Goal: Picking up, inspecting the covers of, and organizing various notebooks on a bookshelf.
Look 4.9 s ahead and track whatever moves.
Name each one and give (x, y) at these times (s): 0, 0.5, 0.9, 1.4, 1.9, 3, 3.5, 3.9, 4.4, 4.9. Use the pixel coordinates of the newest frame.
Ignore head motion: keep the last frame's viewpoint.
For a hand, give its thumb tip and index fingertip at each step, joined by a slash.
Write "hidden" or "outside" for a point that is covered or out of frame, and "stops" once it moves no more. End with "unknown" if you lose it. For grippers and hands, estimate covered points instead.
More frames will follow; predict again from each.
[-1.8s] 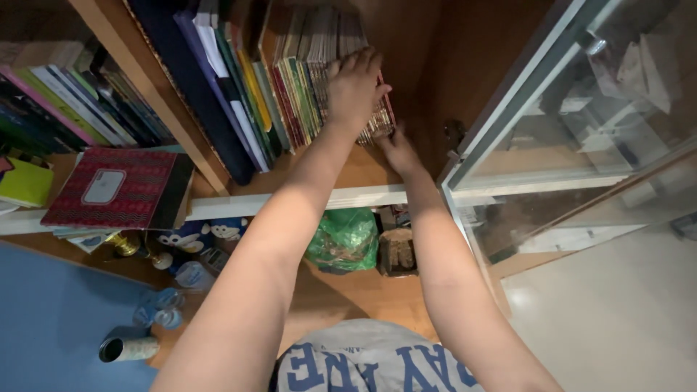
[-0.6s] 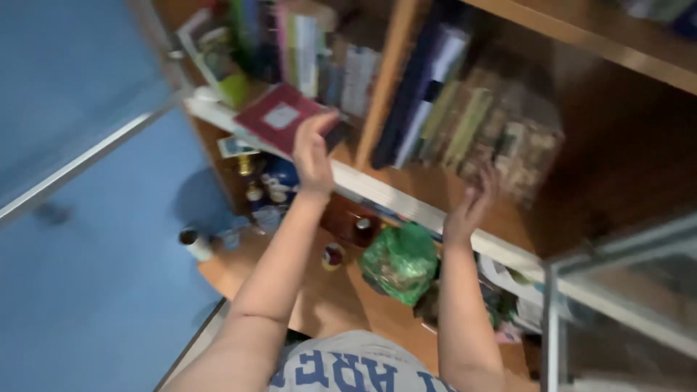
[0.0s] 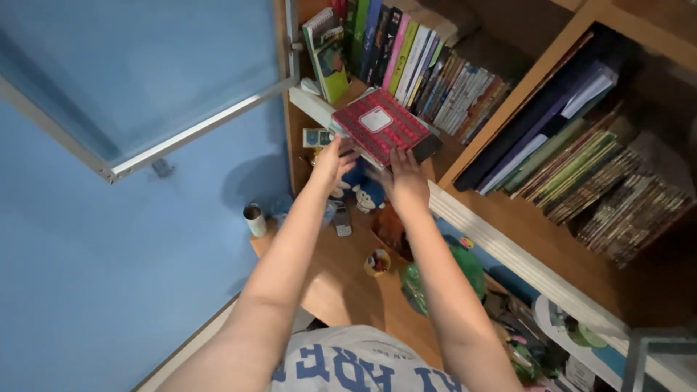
red patterned notebook: (383, 127) (375, 146) (377, 140) (456, 151) (675, 270) (664, 226) (653, 231) (655, 237) (652, 240) (667, 243)
left hand: (336, 134)/(351, 138) (347, 137)/(352, 137) (343, 126)/(345, 120) (434, 160)/(437, 131) (637, 335)/(673, 307) outside (692, 243)/outside (689, 238)/outside (689, 234)/outside (560, 218)/(595, 214)
right hand: (381, 174)/(394, 149) (381, 195)/(386, 177) (375, 213)/(387, 182) (417, 225)/(455, 195) (594, 283)/(629, 270) (605, 269)/(609, 263) (597, 262)/(613, 260) (598, 261)/(623, 259) (599, 261)/(634, 263) (630, 265)/(679, 260)

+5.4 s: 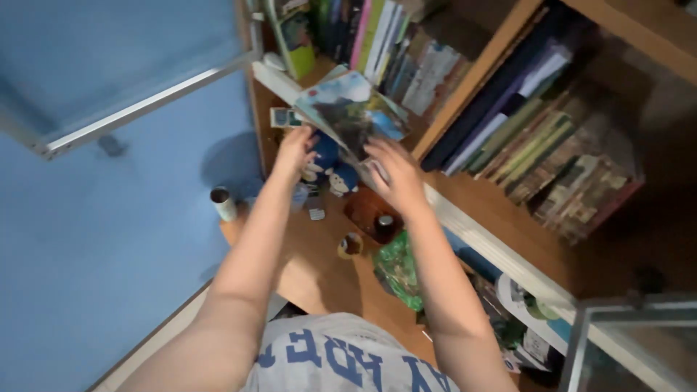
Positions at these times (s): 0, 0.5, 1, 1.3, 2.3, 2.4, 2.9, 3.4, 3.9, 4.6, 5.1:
landscape cover notebook: (351, 112) (352, 114) (341, 124) (337, 96) (643, 265) (637, 248) (635, 196) (614, 209) (602, 209) hidden hidden
left hand: (306, 129)/(312, 127) (315, 132)/(326, 134) (320, 136)/(326, 140) (340, 133)/(342, 123) (567, 317)/(633, 282) (574, 314)/(644, 280) (629, 265)/(681, 230) (630, 221)/(661, 181) (617, 214)/(641, 178) (611, 202)/(635, 171) (312, 98)/(299, 85)
right hand: (372, 167)/(370, 146) (347, 151)/(360, 126) (330, 181)/(340, 159) (342, 190)/(354, 147) (598, 282)/(589, 267) (596, 274)/(610, 265) (582, 250)/(596, 244) (562, 237)/(592, 238) (561, 231)/(591, 237) (567, 237)/(608, 232) (417, 154)/(434, 132)

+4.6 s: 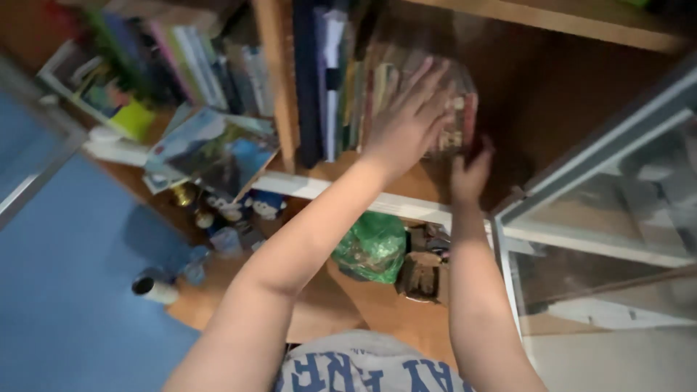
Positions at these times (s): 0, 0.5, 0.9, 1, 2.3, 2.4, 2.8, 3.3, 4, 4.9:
landscape cover notebook: (212, 150) (212, 150) (179, 148) (182, 149) (255, 158) (334, 167) (495, 147) (496, 121) (474, 121) hidden
left hand: (451, 121)/(452, 85) (146, 150)/(125, 143) (163, 164)/(176, 164) (158, 162)/(172, 168) (247, 211)/(206, 185) (316, 223)/(307, 210) (449, 237)/(484, 205) (498, 184)/(511, 132) (484, 118)/(481, 77) (312, 174)/(318, 152)
right hand: (456, 156)/(484, 135) (273, 158)/(275, 130) (200, 194)/(207, 145) (207, 191)/(212, 157) (280, 201)/(291, 180) (315, 182)/(336, 155) (458, 174)/(461, 167) (482, 162)/(484, 142) (473, 147)/(462, 147) (427, 145)/(443, 125)

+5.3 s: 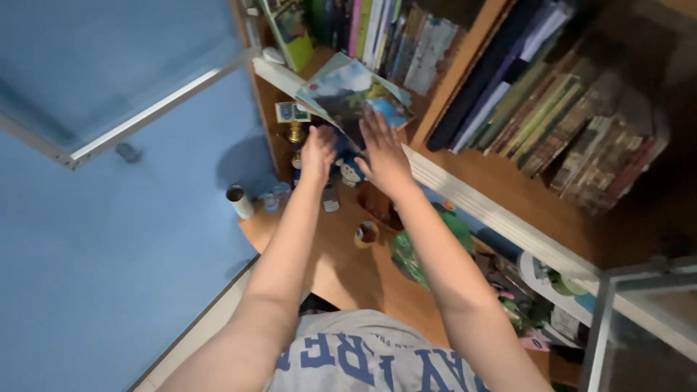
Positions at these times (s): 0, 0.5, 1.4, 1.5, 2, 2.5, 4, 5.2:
landscape cover notebook: (354, 100) (344, 122) (423, 163) (455, 172) (594, 192) (626, 179) hidden hidden
mint green cartoon notebook: hidden (365, 99) (365, 99) (365, 99) (365, 99) (365, 99) (365, 99) (340, 105)
left hand: (313, 130)/(325, 127) (325, 130)/(333, 128) (417, 162)/(424, 151) (453, 161)/(459, 150) (599, 185)/(599, 180) (653, 217)/(665, 181) (610, 196)/(644, 162) (306, 125)/(321, 120)
right hand: (358, 158)/(360, 121) (359, 170)/(348, 148) (471, 185)/(493, 165) (498, 196)/(520, 180) (582, 235)/(628, 228) (574, 232)/(608, 223) (621, 215)/(600, 207) (344, 148)/(348, 126)

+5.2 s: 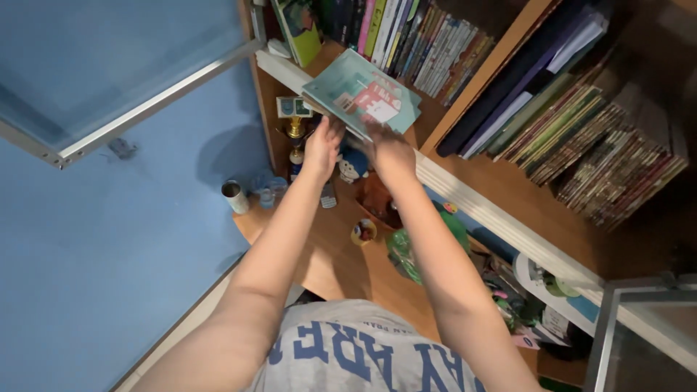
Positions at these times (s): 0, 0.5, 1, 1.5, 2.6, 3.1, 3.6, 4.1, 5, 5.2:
mint green cartoon notebook: (362, 98) (315, 138) (441, 211) (653, 254) (651, 203) (641, 197) (643, 200) (639, 194) stops
mint green cartoon notebook: (412, 103) (412, 103) (412, 103) (412, 103) (412, 103) (412, 103) (412, 103) (412, 103) (355, 97) (329, 114)
left hand: (324, 118)/(337, 113) (310, 126)/(332, 112) (446, 170)/(473, 132) (628, 292)/(663, 254) (675, 197)/outside (669, 191)/outside (672, 187)/outside (386, 103)/(368, 70) (309, 106)/(315, 98) (299, 105)/(315, 111)
right hand: (365, 143)/(369, 120) (342, 203)/(339, 180) (431, 222)/(440, 199) (582, 262)/(609, 257) (631, 223)/(618, 209) (622, 215)/(599, 205) (607, 213)/(606, 211) (540, 168)/(555, 145) (348, 131)/(355, 115) (326, 154)/(330, 136)

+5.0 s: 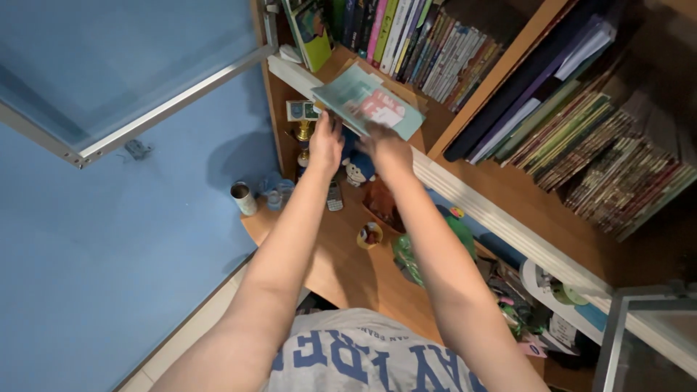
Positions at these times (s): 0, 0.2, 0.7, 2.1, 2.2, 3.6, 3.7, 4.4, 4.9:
mint green cartoon notebook: (368, 106) (342, 122) (353, 114) (683, 245) outside (650, 216) (649, 218) (657, 215) (669, 221)
left hand: (323, 114)/(328, 106) (313, 113)/(328, 119) (303, 109)/(341, 100) (630, 285)/(645, 265) (644, 299)/(672, 278) (684, 208)/outside (682, 208)/outside (688, 218)/outside (396, 173)/(393, 161)
right hand: (362, 139)/(369, 123) (340, 162)/(344, 143) (336, 192)/(349, 147) (609, 270)/(641, 263) (629, 278)/(633, 258) (590, 220)/(634, 230) (587, 224)/(638, 232) (586, 224)/(616, 229) (559, 225)/(625, 223)

